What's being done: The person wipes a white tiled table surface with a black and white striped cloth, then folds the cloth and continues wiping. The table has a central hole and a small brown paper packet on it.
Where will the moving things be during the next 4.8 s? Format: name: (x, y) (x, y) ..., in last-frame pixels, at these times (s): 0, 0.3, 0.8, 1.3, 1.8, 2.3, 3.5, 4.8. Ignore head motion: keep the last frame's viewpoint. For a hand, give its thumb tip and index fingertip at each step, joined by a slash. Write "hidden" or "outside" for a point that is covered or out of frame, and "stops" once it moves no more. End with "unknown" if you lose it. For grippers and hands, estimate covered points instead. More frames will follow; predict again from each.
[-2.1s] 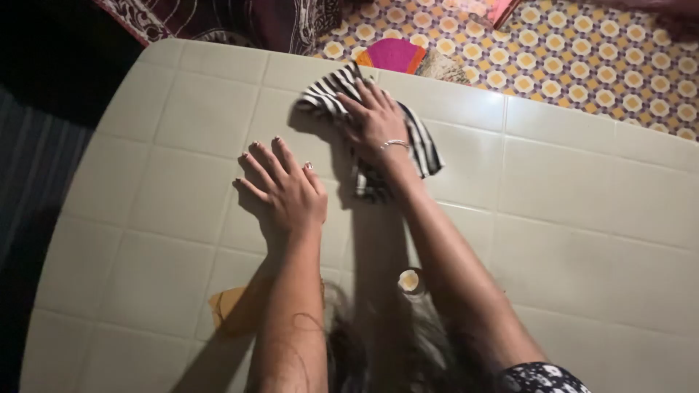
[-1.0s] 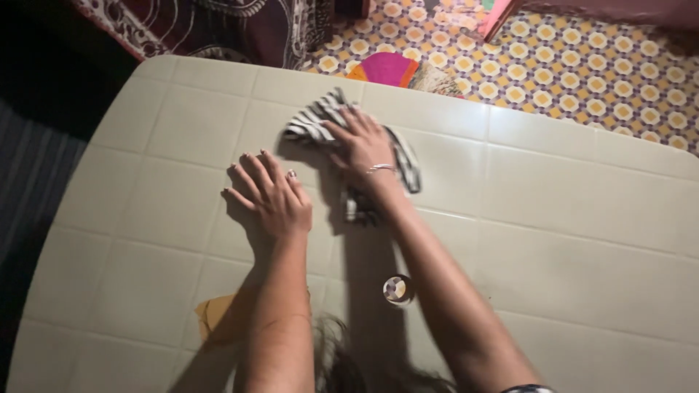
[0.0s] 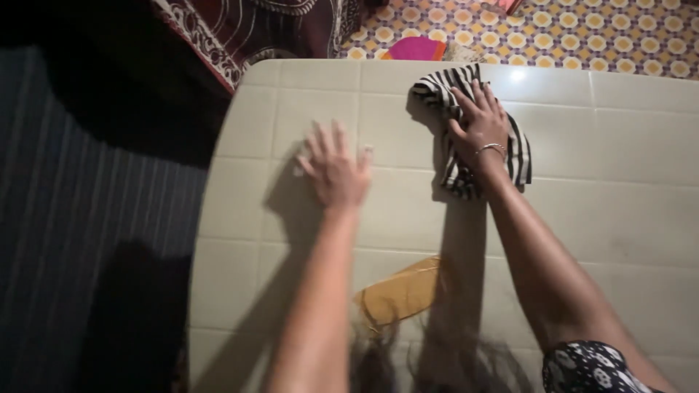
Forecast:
black and white striped cloth: (475, 129) (482, 128) (410, 124) (522, 136) (365, 125) (538, 118) (320, 105) hidden
left hand: (368, 151)/(334, 121) (329, 152)/(289, 118) (322, 152)/(290, 121) (318, 154)/(289, 122) (310, 161)/(289, 129) (310, 157)/(288, 125) (299, 160)/(268, 131) (255, 167)/(246, 174)
right hand: (450, 122)/(455, 87) (459, 121)/(462, 89) (383, 118)/(395, 83) (507, 130)/(514, 95) (332, 116)/(341, 87) (524, 97)/(542, 75) (278, 97)/(287, 69) unknown

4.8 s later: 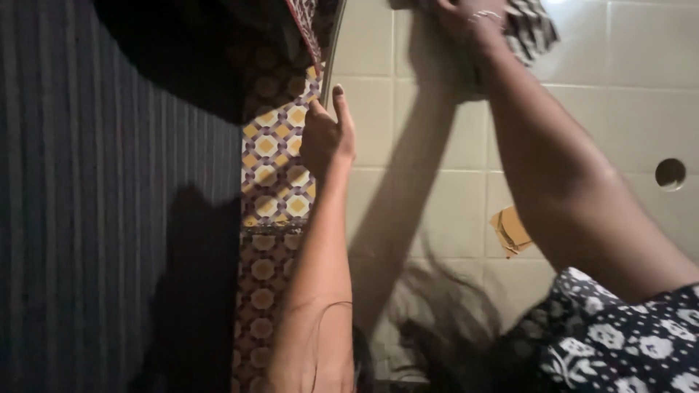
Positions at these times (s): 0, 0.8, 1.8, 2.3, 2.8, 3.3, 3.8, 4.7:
black and white striped cloth: hidden (431, 146) (479, 158) (442, 259) (517, 159) (580, 145) (605, 152) (559, 227)
left hand: (339, 89)/(315, 101) (328, 102)/(317, 90) (373, 151)/(341, 121) (382, 159)/(339, 132) (388, 163)/(352, 131) (384, 169)/(350, 135) (389, 160)/(355, 127) (398, 182)/(363, 158)

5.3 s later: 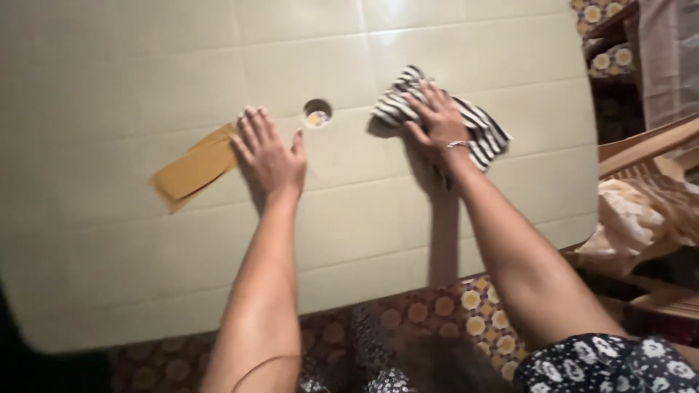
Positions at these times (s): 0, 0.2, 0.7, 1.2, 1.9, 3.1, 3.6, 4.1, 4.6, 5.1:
black and white striped cloth: (440, 123) (492, 108) (402, 119) (490, 93) (494, 135) (533, 93) (478, 77) (521, 42) (393, 51) (525, 42)
left hand: (298, 131)/(256, 107) (304, 134)/(259, 109) (306, 134)/(262, 108) (304, 134)/(260, 108) (303, 138)/(260, 111) (321, 103)/(266, 101) (323, 92)/(295, 62) (333, 60)/(285, 40) (340, 60)/(293, 41) (341, 56)/(294, 37)
right hand: (407, 124)/(408, 95) (458, 95)/(468, 69) (382, 129)/(377, 102) (459, 80)/(477, 55) (465, 134)/(470, 105) (506, 86)/(516, 59) (450, 75)/(454, 43) (496, 37)/(499, 8) (374, 61)/(369, 26) (503, 20)/(525, 1)

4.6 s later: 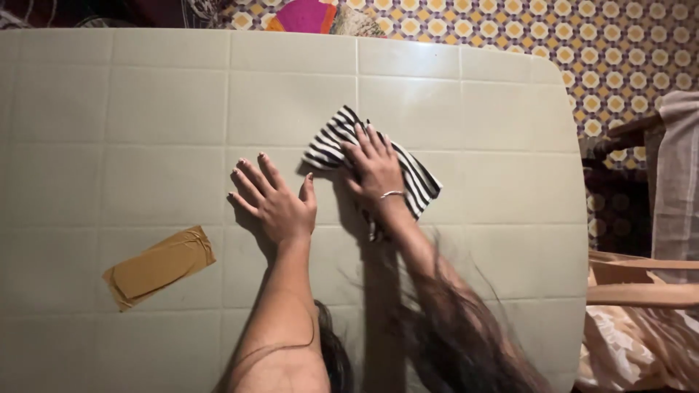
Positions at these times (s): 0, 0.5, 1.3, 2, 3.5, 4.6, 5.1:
black and white striped cloth: (371, 167) (515, 174) (536, 156) (536, 152) (442, 80) (533, 116) (561, 251)
left hand: (309, 176)/(258, 155) (310, 173)/(259, 152) (315, 175)/(268, 155) (380, 129)/(335, 94) (363, 129)/(340, 99) (368, 136)/(345, 107) (394, 177)/(358, 150)
right hand: (350, 172)/(347, 140) (494, 147)/(519, 132) (504, 142)/(517, 118) (510, 150)/(513, 118) (415, 77)/(419, 50) (511, 99)/(524, 77) (544, 230)/(564, 210)

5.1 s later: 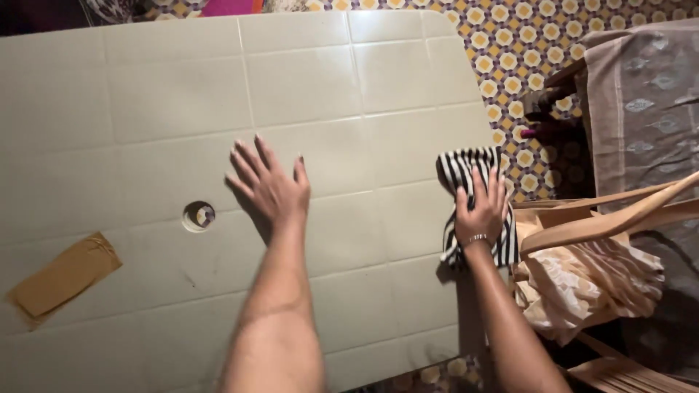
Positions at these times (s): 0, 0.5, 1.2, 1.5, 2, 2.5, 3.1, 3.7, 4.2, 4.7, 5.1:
black and white striped cloth: (477, 207) (402, 121) (382, 184) (379, 169) (435, 141) (356, 151) (417, 109) (398, 218) (375, 189) (378, 181) (378, 174)
left hand: (298, 156)/(254, 133) (301, 162)/(262, 142) (296, 164)/(262, 141) (296, 165)/(263, 143) (298, 164)/(263, 144) (297, 167)/(264, 147) (297, 166)/(265, 145) (261, 199)/(239, 172) (230, 227)/(202, 200) stops
right hand: (460, 189)/(476, 167) (374, 112)/(389, 85) (358, 182)/(365, 146) (355, 171)/(364, 136) (417, 128)/(429, 100) (340, 156)/(338, 124) (394, 97)/(407, 71) (387, 231)/(370, 198) (341, 172)/(359, 151) (353, 183)/(354, 157) (352, 155)/(369, 134)

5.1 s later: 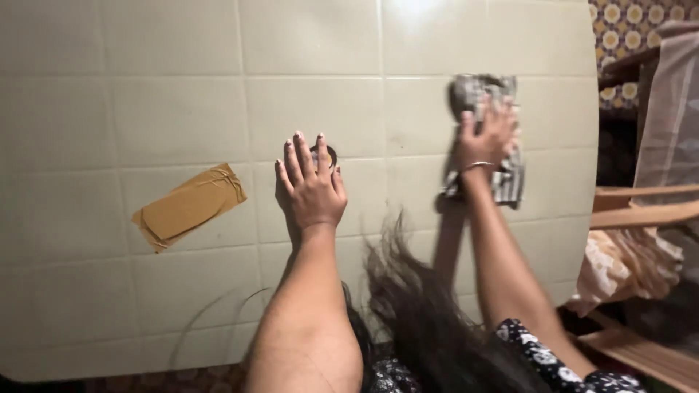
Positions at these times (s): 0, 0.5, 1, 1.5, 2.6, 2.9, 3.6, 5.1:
black and white striped cloth: (485, 140) (412, 121) (472, 117) (479, 161) (406, 240) (407, 230) (414, 129) (403, 229)
left hand: (336, 170)/(318, 136) (344, 171)/(328, 137) (347, 169)/(330, 137) (343, 172)/(325, 137) (343, 218)/(314, 184) (342, 218)/(317, 188) (345, 219)/(321, 187) (325, 232)/(316, 202)
right hand: (462, 116)/(484, 96) (389, 125)/(392, 92) (449, 94)/(472, 73) (457, 161)/(459, 131) (379, 241)/(381, 213) (384, 226)/(389, 200) (378, 104)/(391, 91) (371, 229)/(377, 201)

